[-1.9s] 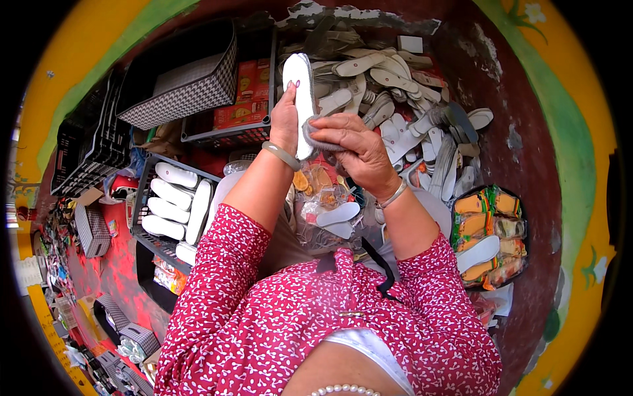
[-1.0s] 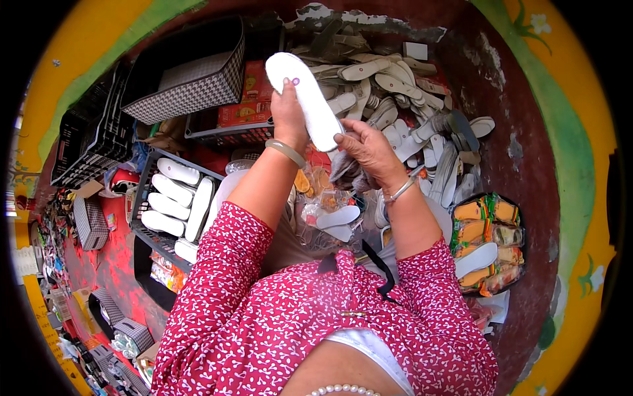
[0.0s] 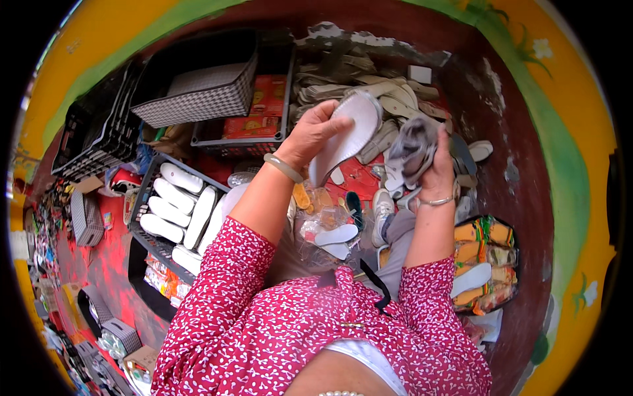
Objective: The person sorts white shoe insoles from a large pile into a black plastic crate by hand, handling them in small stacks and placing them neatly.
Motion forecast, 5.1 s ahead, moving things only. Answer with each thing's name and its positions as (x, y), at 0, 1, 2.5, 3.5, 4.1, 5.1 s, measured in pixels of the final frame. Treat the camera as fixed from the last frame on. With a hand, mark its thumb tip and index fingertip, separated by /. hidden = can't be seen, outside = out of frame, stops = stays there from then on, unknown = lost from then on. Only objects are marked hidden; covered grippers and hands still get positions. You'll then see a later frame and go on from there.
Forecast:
stack of white insoles: (348, 134) (359, 149) (346, 148) (315, 127) (323, 130) (329, 134)
grey cloth: (412, 150) (402, 133) (365, 127) (385, 182) (331, 159) (380, 154)
left hand: (348, 118)/(352, 113) (358, 125)/(363, 131) (341, 119)/(350, 126) (293, 99)/(308, 99) (306, 106)/(321, 109) (324, 104)/(332, 109)
right hand: (435, 126)/(418, 120) (405, 127)/(409, 112) (372, 139)/(365, 120) (384, 171)/(372, 164) (351, 172)/(336, 169) (386, 152)/(386, 139)

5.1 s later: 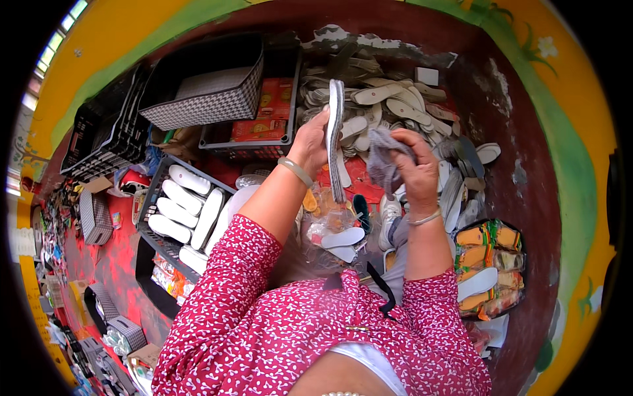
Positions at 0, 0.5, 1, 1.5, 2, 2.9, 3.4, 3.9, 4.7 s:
stack of white insoles: (335, 137) (359, 172) (357, 150) (367, 152) (365, 157) (362, 148) (356, 143) (355, 151) (365, 126)
grey cloth: (385, 156) (383, 160) (400, 184) (388, 191) (389, 186) (387, 197) (387, 205) (384, 207) (384, 214)
left hand: (329, 107)/(338, 112) (375, 142)/(383, 147) (349, 119)/(357, 119) (356, 121)/(371, 124) (354, 121)/(370, 125) (354, 122)/(365, 118) (347, 117)/(355, 115) (336, 114)/(376, 112) (362, 139)/(357, 120)
right hand: (392, 155)/(391, 142) (394, 157)/(395, 148) (402, 143)/(397, 142) (381, 145)/(381, 139) (389, 143)/(387, 142) (377, 150)/(375, 160) (365, 163)/(367, 169) (368, 166)/(355, 167) (370, 159)/(362, 156)

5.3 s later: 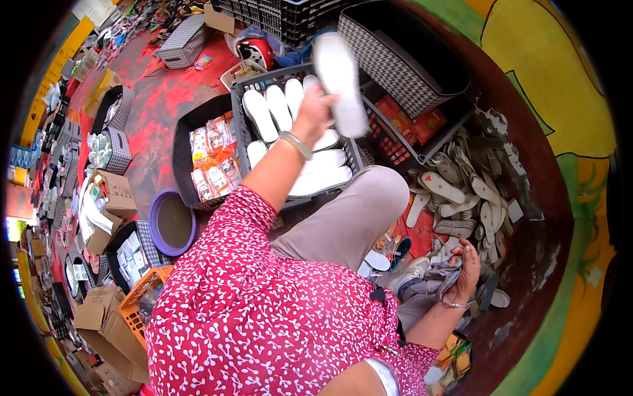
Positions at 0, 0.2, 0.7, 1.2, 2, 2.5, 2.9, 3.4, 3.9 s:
stack of white insoles: (340, 84) (286, 95) (313, 100) (314, 98) (309, 93) stops
grey cloth: (435, 282) (431, 276) (426, 268) (421, 269) (418, 271) (458, 336) (398, 380) (408, 349) (403, 371)
left hand: (338, 93)/(337, 83) (284, 100)/(285, 90) (309, 105)/(308, 97) (310, 104)/(305, 103) (324, 106)/(323, 104) (449, 176)/(439, 187) (433, 241)/(429, 237) (436, 245)/(427, 239) (436, 252)/(428, 245)
right hand: (468, 246)/(463, 239) (458, 242)/(451, 238) (447, 237)/(439, 236) (440, 237)/(434, 236) (438, 235)/(431, 232) (489, 330)/(484, 322) (428, 370)/(425, 372) (423, 345)/(417, 354) (424, 365)/(421, 362)

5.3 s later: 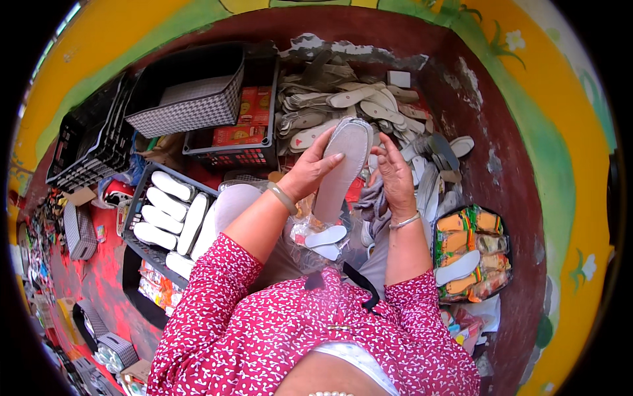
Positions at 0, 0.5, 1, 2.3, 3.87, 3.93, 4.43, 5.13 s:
grey cloth: (373, 205) (366, 210) (372, 205) (353, 221) (347, 227) (348, 226) (358, 236) (350, 229)
stack of white insoles: (342, 168) (348, 168) (343, 181) (322, 149) (305, 155) (305, 154) (303, 164) (313, 151)
left hand: (342, 156)/(342, 126) (352, 163)/(352, 142) (352, 168)/(349, 157) (312, 128)/(323, 125) (276, 109)/(283, 103) (280, 112)/(283, 104) (278, 121)/(280, 97) (299, 119)/(315, 123)
right hand: (380, 156)/(380, 136) (362, 161)/(372, 141) (367, 163)/(372, 146) (343, 173)/(331, 179) (351, 170)/(337, 178) (351, 171)/(337, 176) (360, 188)/(332, 186) (333, 186)/(332, 172)

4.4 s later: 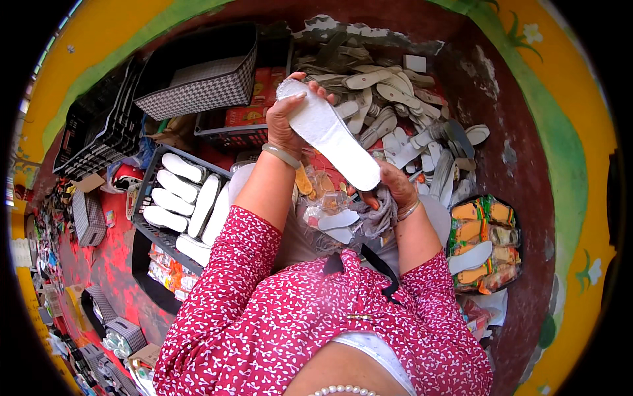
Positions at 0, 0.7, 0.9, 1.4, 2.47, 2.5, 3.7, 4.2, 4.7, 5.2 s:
grey cloth: (378, 213) (369, 207) (363, 212) hidden (388, 184) (388, 185) (371, 199) (373, 195) (377, 205) (377, 208)
stack of white insoles: (330, 137) (335, 127) (333, 127) (327, 123) (363, 157) (364, 158) (352, 142) (354, 146) (350, 151) (344, 147)
left hand: (301, 98)/(302, 75) (319, 98)/(334, 103) (314, 99)/(333, 104) (294, 93)/(341, 94) (364, 126)/(384, 146) (366, 129)/(384, 146) (345, 110)/(361, 126) (356, 125)/(355, 121) (354, 128)/(363, 104) (340, 119)/(344, 88)
right hand: (382, 165)/(352, 164) (352, 164)/(350, 151) (349, 171)/(349, 150) (334, 186)/(341, 149) (391, 137)/(398, 120) (392, 138)/(398, 121) (356, 156)/(356, 144) (365, 150)/(357, 147) (361, 162)/(350, 158) (357, 167)/(345, 162)

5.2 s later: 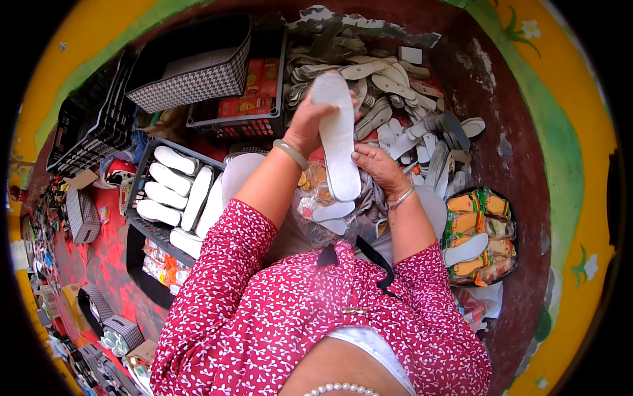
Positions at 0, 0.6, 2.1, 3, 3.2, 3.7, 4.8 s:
grey cloth: (372, 198) (367, 188) (369, 195) (383, 185) (378, 183) stops
stack of white insoles: (337, 136) (323, 116) (336, 122) (355, 122) (364, 137) (364, 137) (346, 111)
left hand: (334, 107)/(338, 76) (290, 82)/(290, 75) (318, 92)/(317, 70) (354, 116)/(359, 104) (366, 131)/(370, 116) (371, 138)/(383, 130) (338, 111)/(364, 99)
right hand: (351, 156)/(339, 151) (364, 141)/(357, 130) (362, 145)/(355, 141) (381, 138)/(369, 132) (377, 137)/(371, 130) (375, 135)/(371, 131) (373, 139)/(376, 134)

